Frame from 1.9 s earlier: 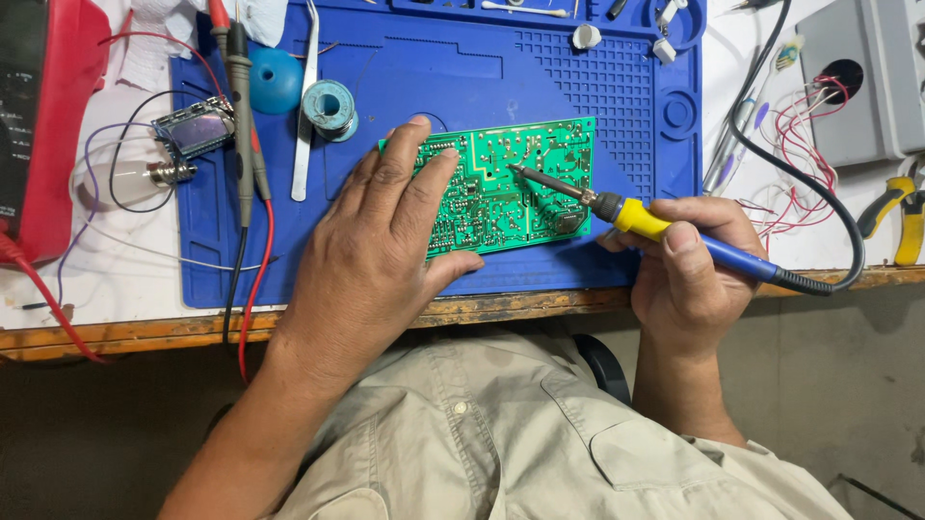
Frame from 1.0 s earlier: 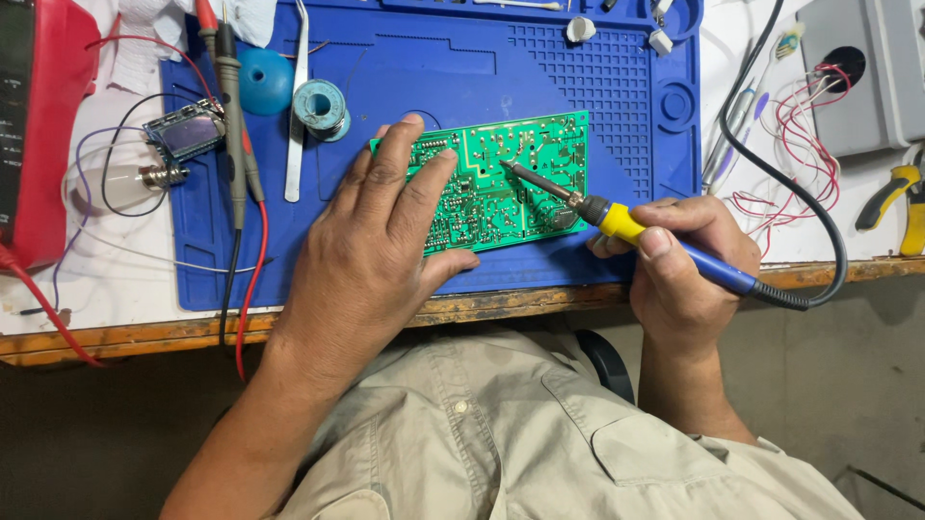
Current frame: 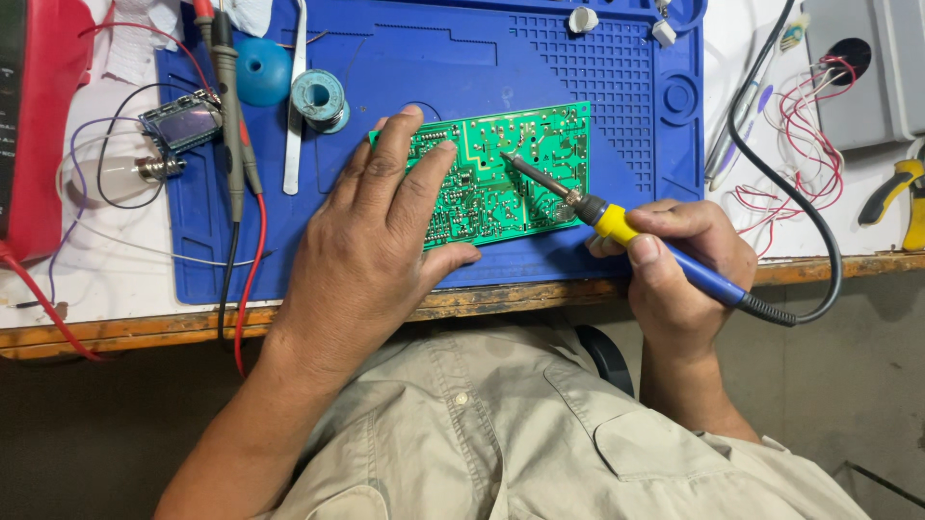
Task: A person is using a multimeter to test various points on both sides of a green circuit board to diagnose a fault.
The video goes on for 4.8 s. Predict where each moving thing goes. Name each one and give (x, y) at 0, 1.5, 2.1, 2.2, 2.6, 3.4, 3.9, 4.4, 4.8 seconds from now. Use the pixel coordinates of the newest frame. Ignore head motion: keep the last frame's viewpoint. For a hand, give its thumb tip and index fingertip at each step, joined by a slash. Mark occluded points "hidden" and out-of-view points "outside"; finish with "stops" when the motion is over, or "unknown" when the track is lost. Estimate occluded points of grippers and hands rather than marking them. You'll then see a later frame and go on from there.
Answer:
yellow and blue soldering iron: (617, 225) (607, 240) (602, 244) (603, 243) (637, 238) (628, 236) stops
right hand: (640, 241)/(641, 224) (614, 268)/(624, 256) (608, 269)/(619, 259) (607, 270)/(620, 259) (662, 264)/(668, 240) (658, 247)/(657, 232) (654, 245)/(652, 233) (657, 247)/(657, 233) (658, 248)/(661, 234)

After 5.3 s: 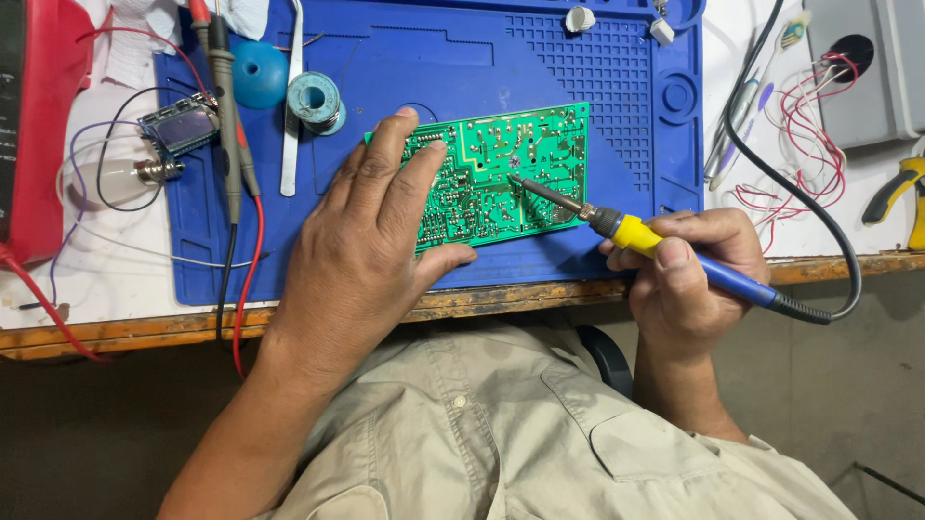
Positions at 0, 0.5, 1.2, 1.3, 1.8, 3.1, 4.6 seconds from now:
yellow and blue soldering iron: (636, 235) (630, 235) (629, 235) (630, 233) (632, 233) (614, 235) (623, 231)
right hand: (669, 244)/(671, 233) (661, 242)/(661, 233) (660, 243)/(660, 233) (660, 242)/(660, 234) (662, 243)/(667, 234) (643, 249)/(643, 232) (655, 250)/(655, 229)

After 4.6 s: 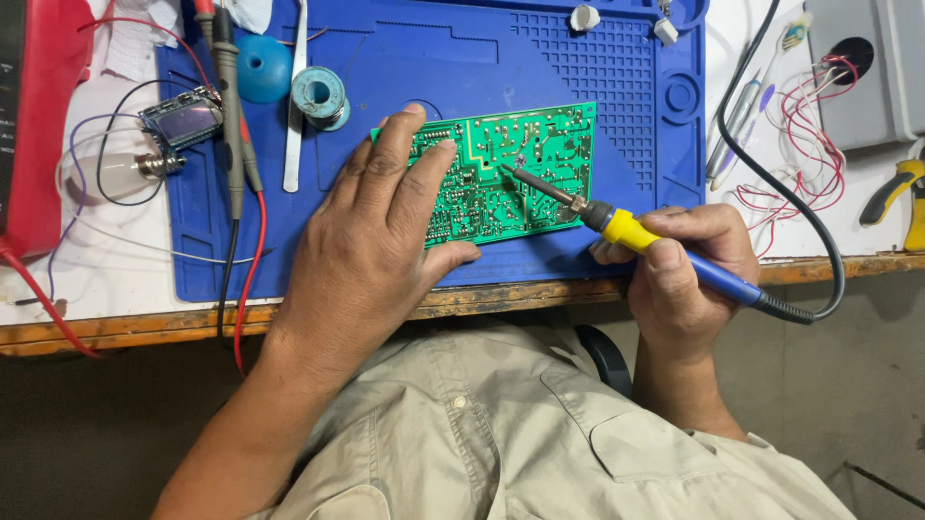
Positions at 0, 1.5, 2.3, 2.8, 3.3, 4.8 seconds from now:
green circuit board: (484, 178) (483, 177) (508, 201) (529, 285) (525, 298) (488, 186)
yellow and blue soldering iron: (627, 230) (618, 224) (729, 180) (707, 227) (693, 258) (616, 207)
left hand: (477, 255)/(446, 148) (477, 256)/(447, 147) (450, 229)/(474, 196) (473, 341)/(487, 343) (470, 388)/(488, 379) (502, 263)/(452, 120)
right hand: (659, 249)/(659, 228) (648, 238)/(649, 221) (771, 238)/(773, 175) (681, 272)/(736, 228) (657, 296)/(721, 258) (639, 227)/(635, 203)

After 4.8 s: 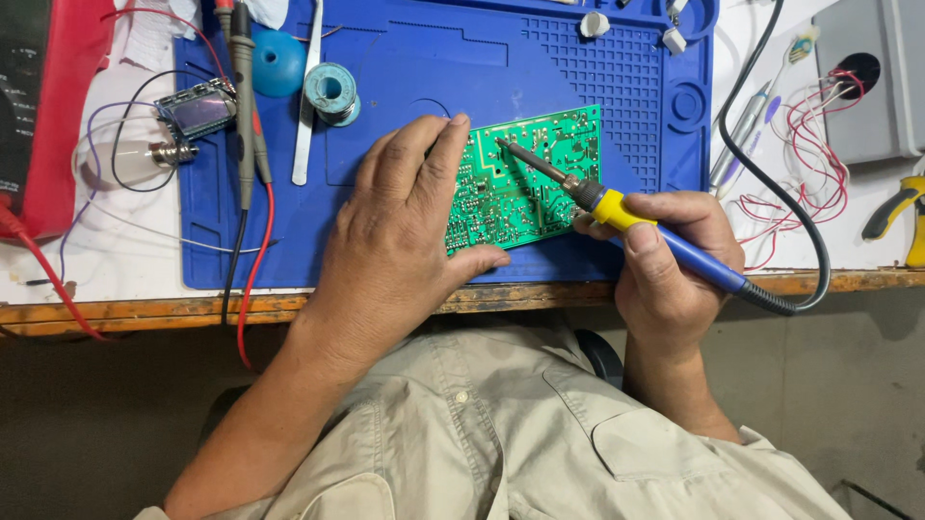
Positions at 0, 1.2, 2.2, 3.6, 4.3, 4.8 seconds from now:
right hand: (641, 231)/(637, 208) (642, 223)/(643, 202) (643, 220)/(644, 199) (650, 221)/(652, 204) (652, 221)/(655, 205) (656, 220)/(660, 207)

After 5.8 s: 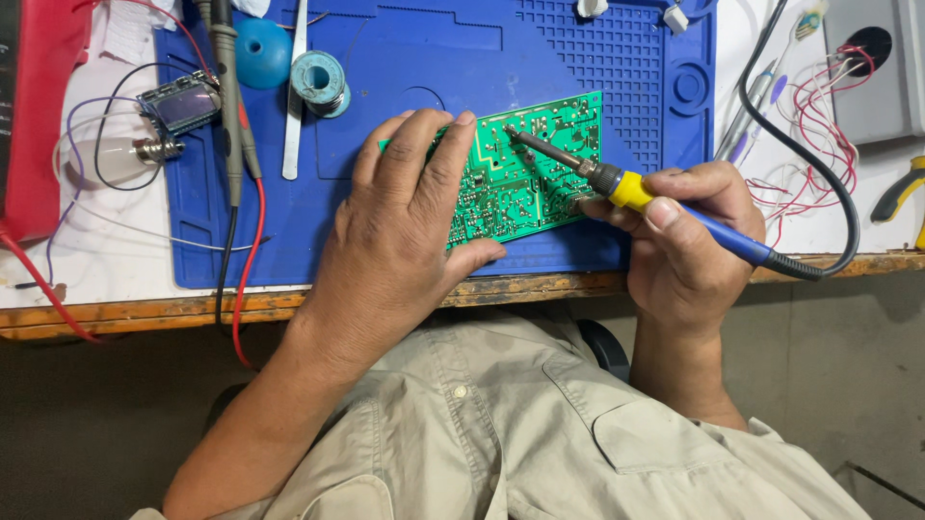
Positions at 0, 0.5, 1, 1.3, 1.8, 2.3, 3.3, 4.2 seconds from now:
yellow and blue soldering iron: (633, 192) (632, 189) (633, 191) (633, 188) (637, 188) (626, 202) (617, 210) (621, 208)
right hand: (657, 206)/(660, 191) (657, 205)/(660, 189) (654, 205)/(658, 189) (655, 203)/(657, 185) (665, 202)/(662, 185) (635, 233)/(649, 208) (619, 240)/(638, 226) (625, 244)/(642, 226)

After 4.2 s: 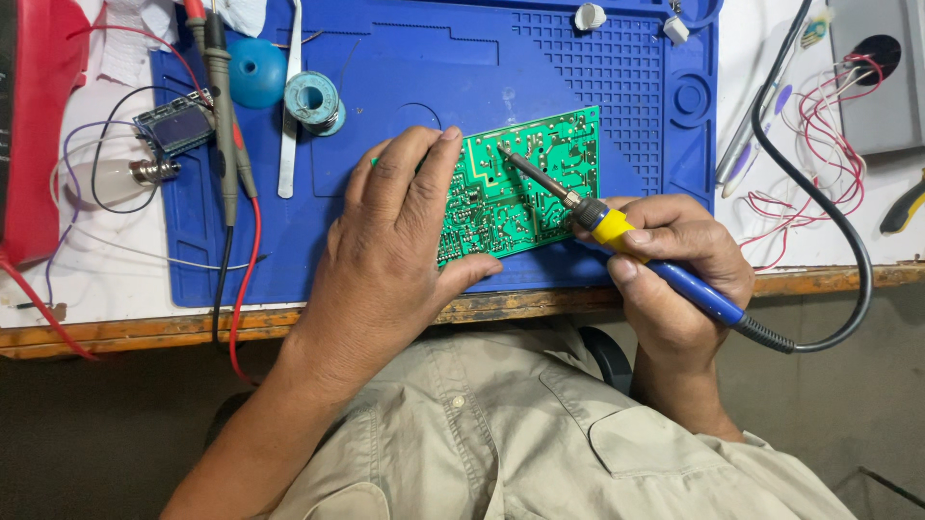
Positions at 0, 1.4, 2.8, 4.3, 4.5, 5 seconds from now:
green circuit board: (488, 191) (489, 195) (479, 201) (454, 199) stops
yellow and blue soldering iron: (614, 230) (632, 213) (694, 190) (647, 221) (649, 217) (631, 226)
left hand: (498, 271)/(451, 137) (497, 274)/(455, 143) (482, 276)/(446, 137) (464, 285)/(415, 145) stops
right hand: (619, 266)/(636, 249) (655, 229)/(659, 211) (738, 203)/(716, 176) (671, 233)/(669, 214) (674, 232)/(670, 210) (656, 242)/(653, 218)

